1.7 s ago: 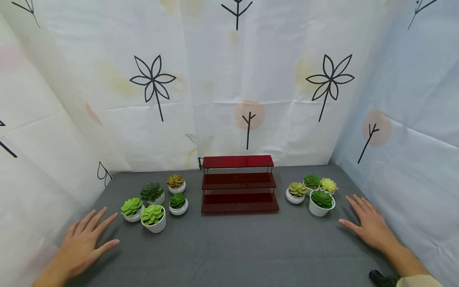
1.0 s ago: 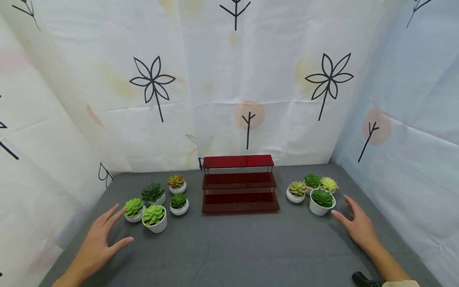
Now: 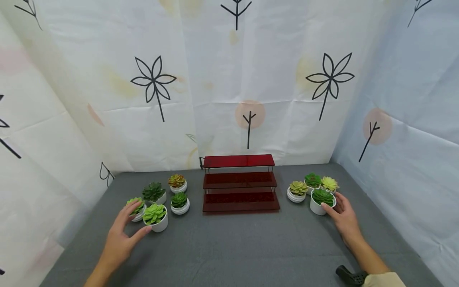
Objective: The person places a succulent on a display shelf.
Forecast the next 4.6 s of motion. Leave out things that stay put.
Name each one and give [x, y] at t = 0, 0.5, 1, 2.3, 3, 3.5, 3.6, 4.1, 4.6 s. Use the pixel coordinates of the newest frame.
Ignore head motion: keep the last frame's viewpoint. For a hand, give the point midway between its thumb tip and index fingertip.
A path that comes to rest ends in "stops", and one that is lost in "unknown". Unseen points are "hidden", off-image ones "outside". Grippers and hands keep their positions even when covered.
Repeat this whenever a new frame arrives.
green succulent in large round white pot: [322, 202] [321, 201] [321, 201] [321, 199] [318, 195] [316, 190] [315, 189] [309, 186] [299, 180]
left hand: [144, 215] [157, 207] [165, 201] [192, 193] [205, 195] stops
right hand: [330, 198] [326, 198] [325, 198] [326, 196] [322, 193] [320, 189] [319, 187] [312, 184] [303, 177]

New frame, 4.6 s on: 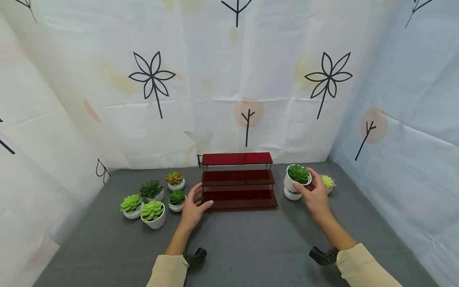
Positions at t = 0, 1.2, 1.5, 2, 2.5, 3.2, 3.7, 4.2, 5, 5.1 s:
green succulent in large round white pot: [298, 178] [277, 156] [273, 155] [269, 154] [265, 152] [257, 151] [249, 150] [244, 150] stops
right hand: [301, 175] [279, 153] [275, 152] [272, 150] [268, 149] [259, 148] [250, 148] [246, 147] stops

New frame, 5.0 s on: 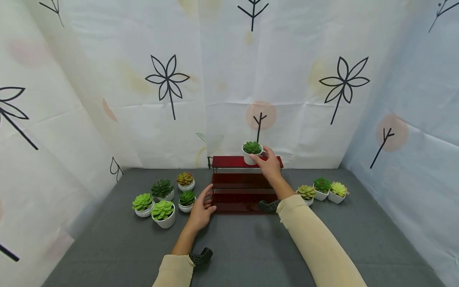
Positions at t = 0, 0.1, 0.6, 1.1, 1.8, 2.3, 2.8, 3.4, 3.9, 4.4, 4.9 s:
right hand: [256, 150] [257, 150] [264, 151] [272, 166] [284, 189] [293, 201] [304, 203] [312, 200] [310, 197] [307, 196] [306, 197]

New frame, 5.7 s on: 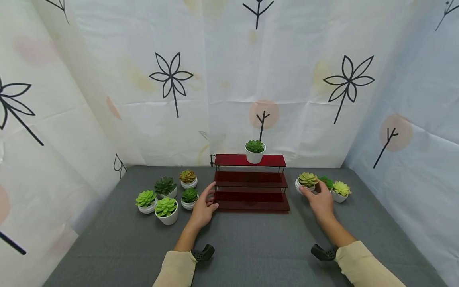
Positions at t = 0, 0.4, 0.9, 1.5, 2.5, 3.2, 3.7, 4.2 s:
olive succulent in ribbed round white pot: [306, 183] [300, 173] [295, 163] [287, 155] [279, 153] stops
right hand: [308, 183] [301, 173] [295, 163] [288, 155] [280, 154] [279, 154] [282, 157] [291, 168]

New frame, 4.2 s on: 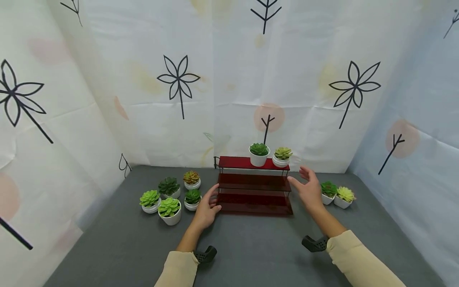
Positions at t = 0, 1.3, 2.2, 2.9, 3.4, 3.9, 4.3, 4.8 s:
right hand: [295, 172] [342, 187] [356, 192] [352, 196] stops

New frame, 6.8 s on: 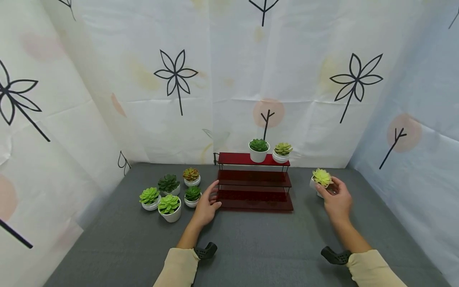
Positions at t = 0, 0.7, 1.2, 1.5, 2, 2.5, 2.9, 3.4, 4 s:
pale yellow-green succulent in square white pot: [321, 180] [299, 177] [289, 176] [285, 175] [279, 175] [271, 174] [266, 174] [262, 173] [259, 173]
right hand: [325, 181] [302, 178] [293, 176] [289, 176] [283, 176] [274, 175] [269, 175] [265, 173] [261, 173]

